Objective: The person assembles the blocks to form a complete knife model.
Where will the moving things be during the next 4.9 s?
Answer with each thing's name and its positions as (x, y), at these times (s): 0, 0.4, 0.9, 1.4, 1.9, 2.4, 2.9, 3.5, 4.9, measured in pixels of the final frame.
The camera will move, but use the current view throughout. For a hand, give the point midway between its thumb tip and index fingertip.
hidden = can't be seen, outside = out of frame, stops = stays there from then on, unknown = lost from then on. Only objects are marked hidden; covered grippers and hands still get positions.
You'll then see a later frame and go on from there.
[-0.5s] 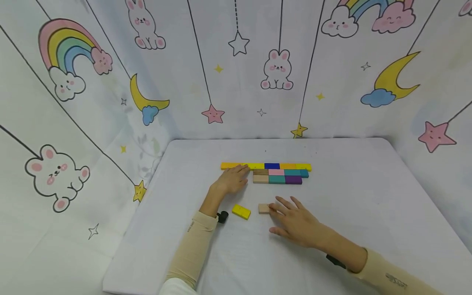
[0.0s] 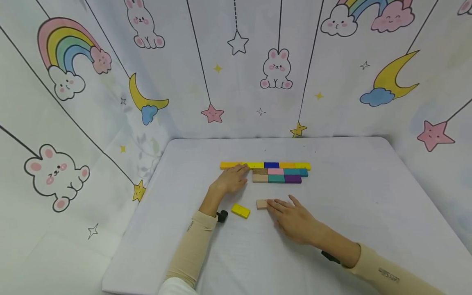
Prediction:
plain wooden block: (264, 204) (263, 201) (262, 198) (261, 193) (260, 188) stops
right hand: (273, 216) (270, 215) (268, 211) (265, 206) (263, 201) (263, 197) (264, 196) (261, 197) (248, 216)

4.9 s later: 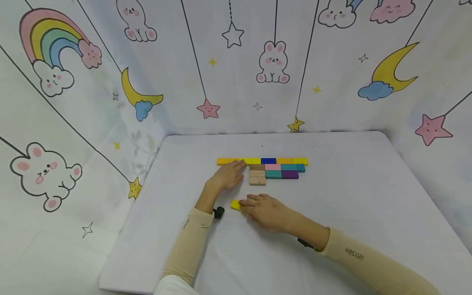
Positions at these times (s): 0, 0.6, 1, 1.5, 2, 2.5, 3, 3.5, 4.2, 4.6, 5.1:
yellow block: (238, 206) (243, 203) (249, 203) (252, 203) (261, 200) (269, 197) (274, 194) (275, 190) (273, 183) stops
right hand: (245, 213) (247, 216) (252, 215) (257, 215) (265, 215) (273, 213) (277, 210) (279, 205) (276, 196) unknown

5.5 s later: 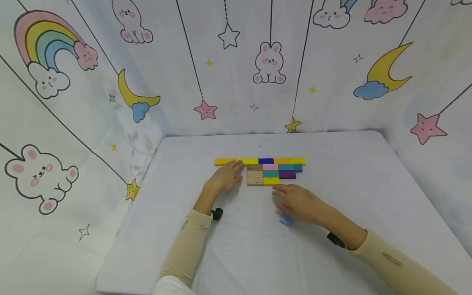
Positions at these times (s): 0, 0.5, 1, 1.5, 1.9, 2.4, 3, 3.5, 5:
small light blue block: (285, 220) (285, 220) (285, 220) (285, 219) (286, 209) (286, 204) (287, 197) (287, 193) hidden
right hand: (277, 202) (285, 216) (289, 228) (291, 230) (291, 223) (292, 218) (292, 211) (291, 208) unknown

